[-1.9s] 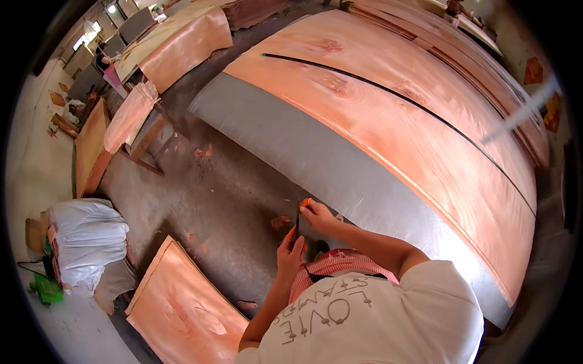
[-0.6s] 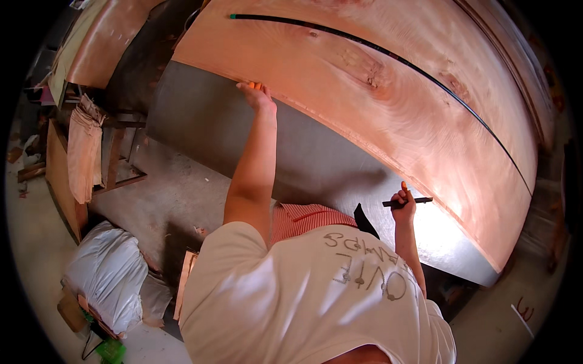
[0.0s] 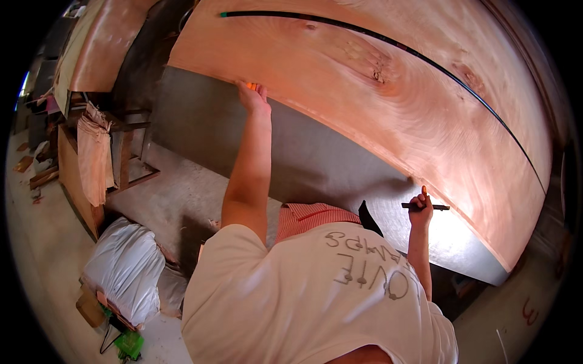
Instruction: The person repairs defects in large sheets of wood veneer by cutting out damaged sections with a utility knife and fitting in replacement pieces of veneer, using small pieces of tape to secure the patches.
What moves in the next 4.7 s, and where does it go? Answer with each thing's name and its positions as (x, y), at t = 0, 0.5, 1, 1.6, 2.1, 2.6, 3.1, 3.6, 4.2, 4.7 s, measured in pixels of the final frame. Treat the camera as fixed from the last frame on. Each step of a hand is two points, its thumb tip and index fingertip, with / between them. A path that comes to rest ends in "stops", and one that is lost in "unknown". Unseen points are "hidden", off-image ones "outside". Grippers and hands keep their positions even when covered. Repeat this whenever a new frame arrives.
black utility knife: (424, 207) (423, 209) (440, 215) (444, 221) (450, 236) (453, 227) (460, 225) (452, 232) (472, 226) (445, 243)
large veneer sheet with knot hole: (424, 73) (433, 78) (425, 72) (430, 68) (430, 101) (430, 81) (427, 85) (422, 85) (457, 100) (452, 105)
left hand: (234, 82)/(248, 79) (235, 68)/(249, 67) (262, 60)/(267, 71) (259, 65)/(261, 69) (295, 123)/(285, 133) (294, 68)/(294, 88) (283, 74)/(282, 75) (263, 74)/(269, 73) (279, 83)/(283, 84) (253, 96)/(259, 97)
right hand: (428, 195)/(424, 187) (426, 195)/(424, 189) (445, 207)/(443, 199) (450, 213)/(448, 205) (455, 230)/(453, 225) (460, 219)/(455, 215) (468, 220)/(465, 213) (462, 225)/(456, 224) (478, 219)/(474, 223) (453, 235)/(449, 233)

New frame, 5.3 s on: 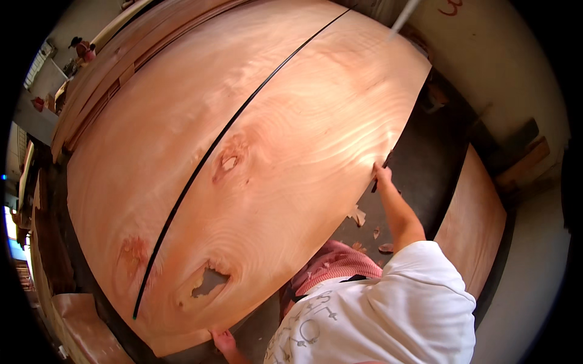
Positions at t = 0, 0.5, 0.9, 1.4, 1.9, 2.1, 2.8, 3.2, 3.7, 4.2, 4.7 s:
black utility knife: (381, 173) (378, 173) (398, 103) (427, 0) (412, 56) (416, 120) (454, 140) (454, 103) (449, 84) (453, 79) (454, 62)
large veneer sheet with knot hole: (246, 136) (259, 126) (248, 120) (239, 114) stops
white perforated tape strip: (404, 18) (404, 18) (404, 18) outside (393, 46) (404, 111) (437, 109) (447, 109) (445, 78) (448, 77) (450, 57)
left hand: (209, 328)/(212, 322) (210, 336)/(211, 332) (211, 336)/(211, 338) (227, 302)/(222, 298) (244, 267)/(248, 263) (264, 264)/(266, 262) (442, 149)/(440, 141) (446, 109)/(446, 110) (445, 77)/(444, 77) (432, 62)/(428, 60) (408, 60)/(399, 52)
right hand: (376, 162)/(377, 166) (372, 165)/(372, 170) (389, 108)/(383, 102) outside (396, 29)/(391, 30) (407, 106)/(400, 104) (450, 142)/(447, 136) (451, 103)/(451, 100) (447, 84)/(445, 84) (452, 79)/(450, 82) (454, 64)/(454, 66)

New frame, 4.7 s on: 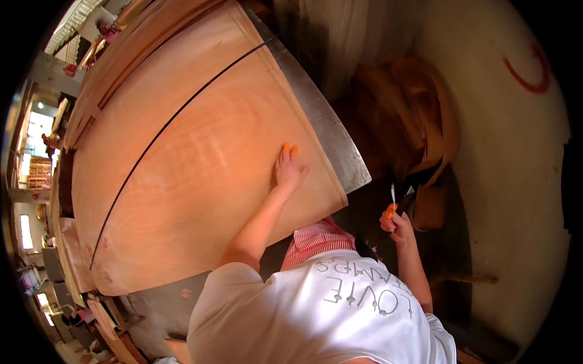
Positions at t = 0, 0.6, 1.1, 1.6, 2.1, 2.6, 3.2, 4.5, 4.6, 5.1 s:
black utility knife: (403, 206) (368, 145) (306, 74) (292, 53) (328, 77) (346, 95) (331, 65) (291, 65) (295, 65) (336, 93)
white perforated tape strip: (394, 195) (348, 127) (292, 72) (285, 54) (304, 72) (323, 98) (326, 98) hidden hidden (326, 98)
left hand: (306, 164)/(294, 147) (269, 91)/(257, 80) (268, 81)/(264, 77) (267, 79)/(263, 76) (268, 80)/(267, 80) (266, 80)/(264, 79) (266, 82)/(264, 79) (275, 86)/(267, 76) (275, 86)/(267, 76) (274, 87)/(269, 81)
right hand: (394, 212)/(389, 215) (362, 144)/(359, 147) (293, 75)/(300, 77) (283, 59)/(293, 56) (317, 76)/(320, 81) (329, 98)/(348, 96) (320, 66)/(324, 68) (283, 67)/(290, 61) (286, 65)/(293, 58) (335, 97)/(338, 97)

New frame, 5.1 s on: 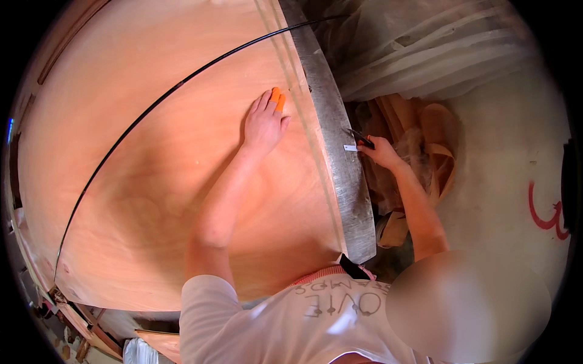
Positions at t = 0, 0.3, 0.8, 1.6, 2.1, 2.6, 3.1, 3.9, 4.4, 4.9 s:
black utility knife: (363, 140) (375, 138) (307, 104) (311, 125) (354, 101) (347, 111) (371, 155) (341, 148) (340, 67) (283, 13)
large veneer sheet with knot hole: (141, 136) (141, 136) (141, 136) (141, 136) (141, 136) (141, 136) (141, 136) (141, 136) (141, 136) (146, 102)
white perforated tape strip: (352, 148) (361, 143) (288, 95) (289, 105) (336, 95) (327, 94) (357, 138) (328, 130) (320, 55) (267, 12)
left hand: (287, 117)/(280, 103) (287, 116)/(278, 107) (283, 116)/(279, 103) (276, 115)/(285, 101) (274, 111)/(273, 100) (286, 123)/(278, 97) (291, 156)/(276, 130) (261, 15)/(265, 7) (258, 4)/(259, 5) (238, 19)/(237, 17)
right hand: (361, 147)/(362, 145) (366, 147)/(368, 145) (290, 98)/(292, 104) (294, 119)/(294, 125) (342, 104)/(337, 108) (337, 105)/(339, 113) (366, 148)/(357, 140) (336, 140)/(327, 137) (329, 63)/(325, 61) (270, 14)/(270, 17)

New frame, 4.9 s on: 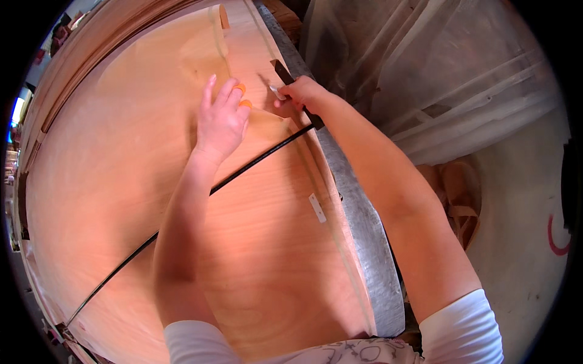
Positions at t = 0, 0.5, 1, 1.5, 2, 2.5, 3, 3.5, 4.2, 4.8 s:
black utility knife: (296, 93) (293, 101) (310, 95) (328, 94) (406, 323) outside outside outside outside outside
large veneer sheet with knot hole: (155, 223) (162, 222) (170, 226) (96, 236) stops
left hand: (244, 112)/(243, 110) (253, 114)/(251, 115) (252, 116)/(252, 115) (253, 115)/(255, 106) (352, 251)/(367, 233) outside/(402, 363) outside outside outside outside
right hand: (280, 95)/(282, 98) (280, 106)/(288, 108) (287, 89)/(288, 99) (309, 83)/(305, 89) (439, 300)/(414, 326) outside outside outside outside outside

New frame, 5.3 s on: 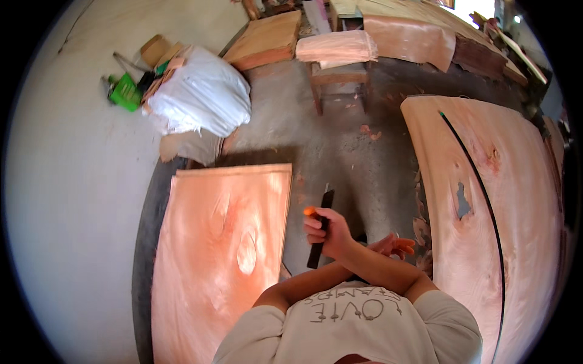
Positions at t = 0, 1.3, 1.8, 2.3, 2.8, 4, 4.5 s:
black utility knife: (321, 227) (375, 61) (394, 69) (385, 80) (371, 79) (416, 200) (475, 200)
small veneer sheet: (336, 46) (336, 46) (342, 40) (342, 41) (325, 7) (453, 78) (481, 92)
left hand: (392, 235)/(413, 246) (362, 86)/(361, 90) (348, 56)/(345, 56) (345, 45)/(345, 44) (316, 11)/(316, 13) (467, 78)/(468, 81) (486, 99)/(487, 103)
right hand: (318, 209)/(310, 213) (378, 56)/(374, 54) (396, 65)/(393, 64) (391, 78)/(390, 77) (377, 76)/(375, 76) (427, 204)/(428, 202) (481, 197)/(480, 194)

